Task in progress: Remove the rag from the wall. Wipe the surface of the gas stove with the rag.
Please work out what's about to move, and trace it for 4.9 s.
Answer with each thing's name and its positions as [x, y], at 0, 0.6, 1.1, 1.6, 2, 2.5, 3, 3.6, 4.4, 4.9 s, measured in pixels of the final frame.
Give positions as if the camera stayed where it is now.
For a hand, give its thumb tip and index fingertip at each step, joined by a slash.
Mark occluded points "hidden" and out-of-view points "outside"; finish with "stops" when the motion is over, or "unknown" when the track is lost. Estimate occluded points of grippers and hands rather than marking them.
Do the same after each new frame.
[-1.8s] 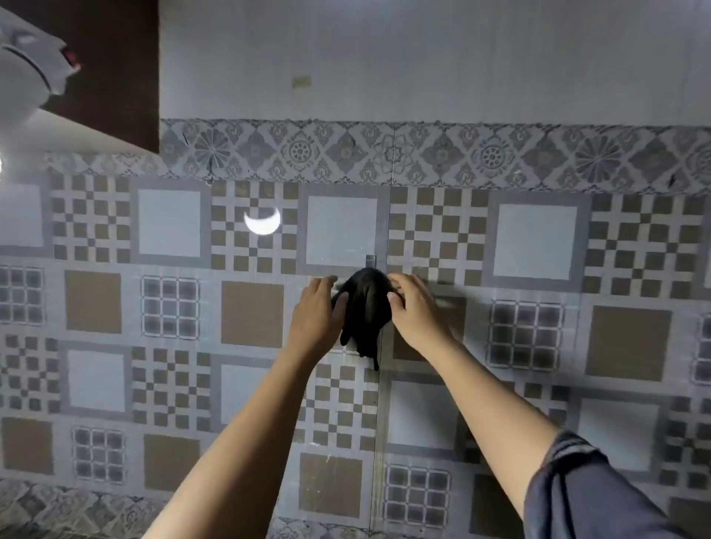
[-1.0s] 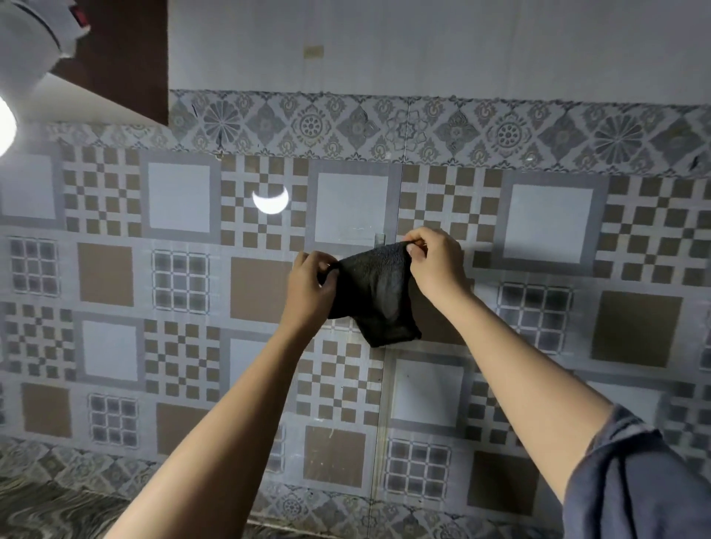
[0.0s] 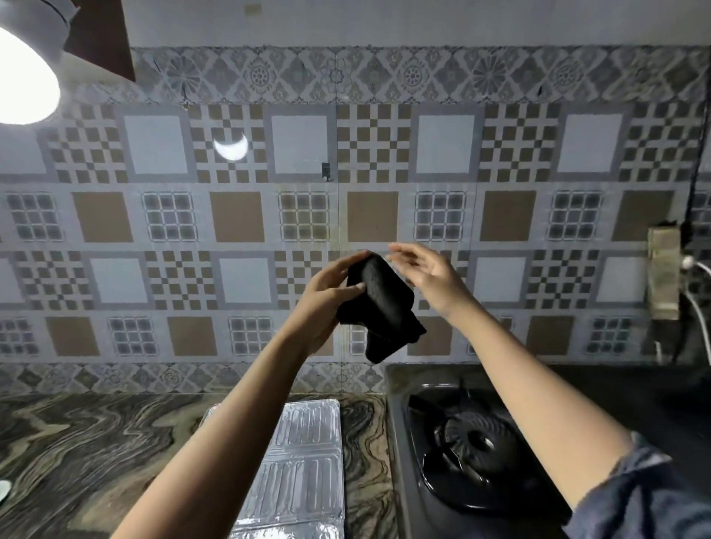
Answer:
black rag: [383, 303] [375, 317] [438, 326] [465, 341] [436, 353] [406, 393] [398, 391] [393, 376] [411, 365] [459, 363]
left hand: [367, 287]/[374, 253] [353, 301]/[354, 272] [416, 316]/[411, 297] [451, 318]/[454, 309] [422, 361]/[411, 344] [407, 434]/[394, 418] [402, 424]/[390, 404] [398, 415]/[391, 396] [396, 393]/[390, 375] [397, 378]/[388, 365]
right hand: [389, 260]/[382, 248] [372, 304]/[365, 277] [447, 313]/[423, 293] [467, 334]/[457, 309] [446, 336]/[426, 329] [399, 376]/[381, 381] [391, 389]/[374, 388] [377, 375]/[370, 371] [397, 364]/[396, 365] [443, 362]/[442, 365]

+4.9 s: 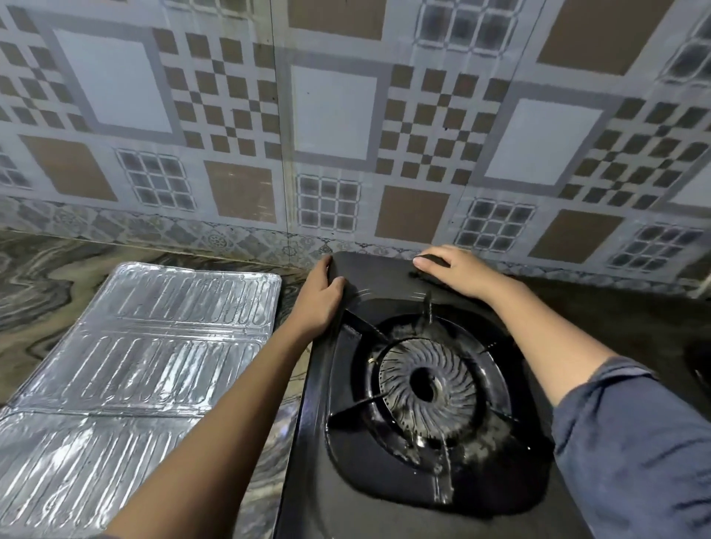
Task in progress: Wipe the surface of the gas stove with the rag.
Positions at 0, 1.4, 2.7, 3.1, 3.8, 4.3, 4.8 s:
black rag: [437, 263] [367, 260] [509, 293] [490, 292] [503, 313] [541, 309] [573, 301]
left hand: [342, 275]/[336, 253] [336, 278]/[331, 254] [428, 271]/[416, 261] [435, 270]/[428, 260] [434, 270]/[428, 260] [460, 271]/[451, 266] [521, 278]/[508, 276]
right hand: [413, 260]/[414, 260] [340, 263]/[359, 238] [496, 292]/[485, 262] [477, 270]/[486, 259] [498, 314]/[478, 289] [538, 294]/[529, 271] [567, 279]/[559, 267]

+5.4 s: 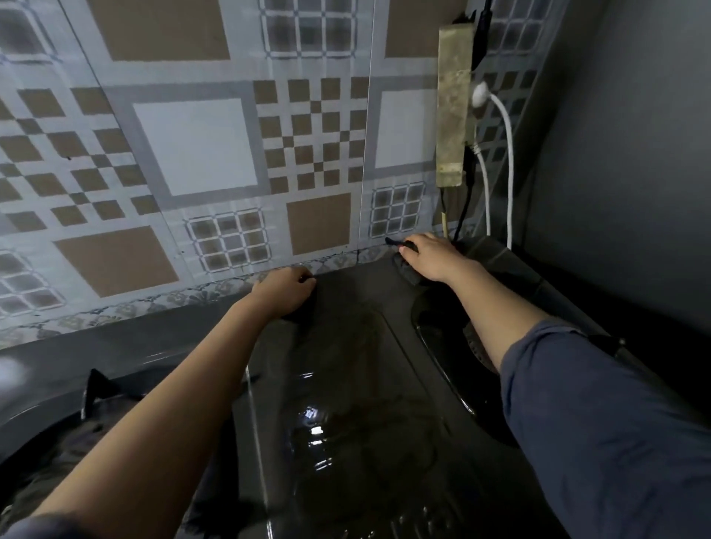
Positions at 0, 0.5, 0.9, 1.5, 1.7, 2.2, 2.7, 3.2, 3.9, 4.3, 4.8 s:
black rag: [409, 259] [420, 250] [424, 246] [368, 270] [361, 286] [369, 272] [438, 245] [460, 242] [423, 258] [402, 269] [363, 283]
left hand: [314, 278]/[310, 280] [315, 279]/[311, 277] [303, 290]/[300, 274] [279, 307]/[275, 276] [281, 306]/[275, 277] [294, 294]/[285, 273] [341, 277]/[333, 267] [336, 281]/[327, 264] [313, 290]/[304, 268] [297, 296]/[286, 272] [260, 318]/[247, 285]
right hand: [401, 245]/[409, 241] [420, 240]/[442, 235] [408, 250]/[440, 243] [356, 275]/[385, 259] [343, 278]/[365, 260] [359, 290]/[357, 252] [435, 256]/[427, 233] [454, 251]/[464, 229] [425, 267]/[412, 246] [409, 280]/[387, 261] [371, 296]/[358, 274]

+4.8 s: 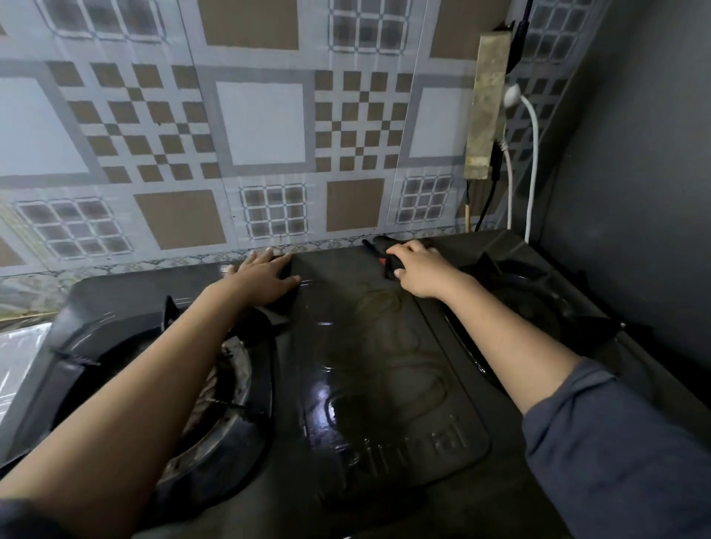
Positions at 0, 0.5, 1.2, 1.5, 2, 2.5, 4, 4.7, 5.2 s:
black rag: [391, 257] [342, 270] [356, 280] [386, 280] [377, 280] [326, 294] [348, 314] [390, 335] [415, 349]
left hand: [300, 276]/[289, 249] [265, 288]/[260, 259] [259, 287]/[260, 263] [272, 290]/[275, 264] [277, 289]/[280, 263] [276, 292]/[279, 267] [310, 338]/[317, 302] [301, 340]/[312, 307] [301, 339]/[312, 306]
right hand: [397, 268]/[387, 249] [343, 282]/[340, 266] [356, 288]/[350, 273] [389, 294]/[391, 276] [375, 288]/[381, 274] [325, 302]/[321, 284] [354, 326]/[354, 304] [396, 349]/[393, 326] [415, 362]/[424, 341]

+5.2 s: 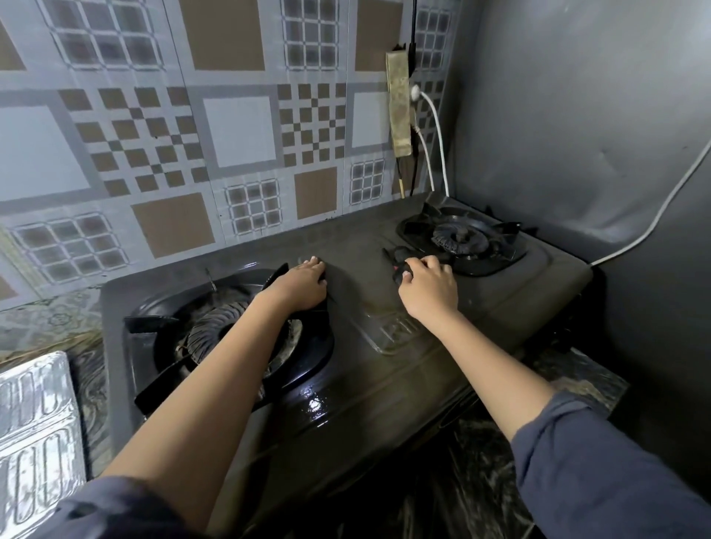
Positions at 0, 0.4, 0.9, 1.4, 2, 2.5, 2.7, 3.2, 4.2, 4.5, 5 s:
black rag: [404, 263] [353, 273] [393, 283] [413, 267] [378, 311] [399, 340] [433, 320] [404, 272] [442, 282] [422, 306] [461, 317]
left hand: [322, 279]/[319, 259] [321, 279]/[319, 256] [321, 280]/[318, 258] [322, 280]/[321, 259] [338, 285]/[331, 265] [338, 288]/[332, 283] [345, 292]/[337, 292] [353, 289]/[340, 277] [373, 312]/[354, 291] [373, 316]/[356, 293] [376, 316]/[360, 315]
right hand: [408, 269]/[408, 259] [359, 279]/[351, 266] [398, 293]/[384, 281] [419, 272]/[415, 261] [377, 324]/[369, 303] [418, 359]/[396, 346] [447, 337]/[427, 321] [414, 279]/[399, 266] [447, 295]/[441, 285] [430, 322]/[417, 303] [470, 330]/[455, 311]

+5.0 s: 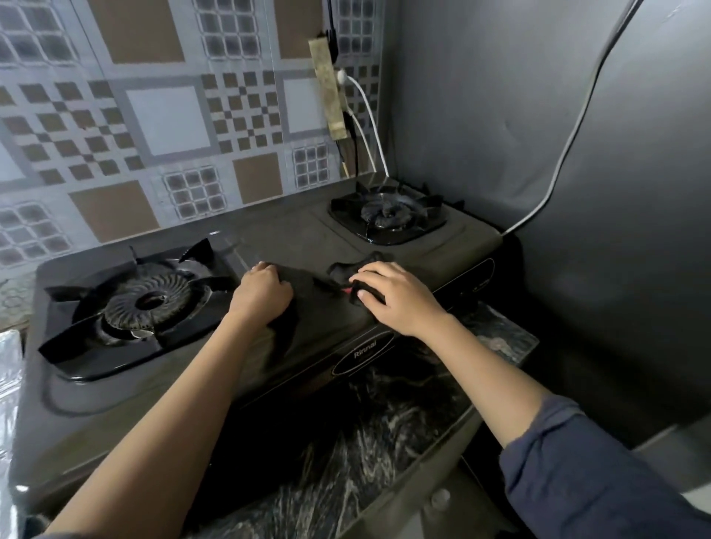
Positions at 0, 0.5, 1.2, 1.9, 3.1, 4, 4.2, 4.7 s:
black rag: [355, 279] [424, 248] [468, 219] [456, 250] [427, 247] [347, 289] [319, 303] [258, 333]
left hand: [283, 282]/[274, 283] [311, 267]/[296, 268] [317, 265]/[304, 269] [326, 272]/[307, 263] [325, 279]/[304, 266] [336, 347]/[271, 304] [313, 369]/[250, 310] [212, 425]/[153, 349]
right hand: [361, 289]/[354, 274] [426, 251]/[419, 245] [470, 220]/[468, 212] [453, 257]/[453, 248] [435, 255]/[429, 251] [353, 304]/[337, 287] [327, 322]/[309, 301] [258, 352]/[244, 328]

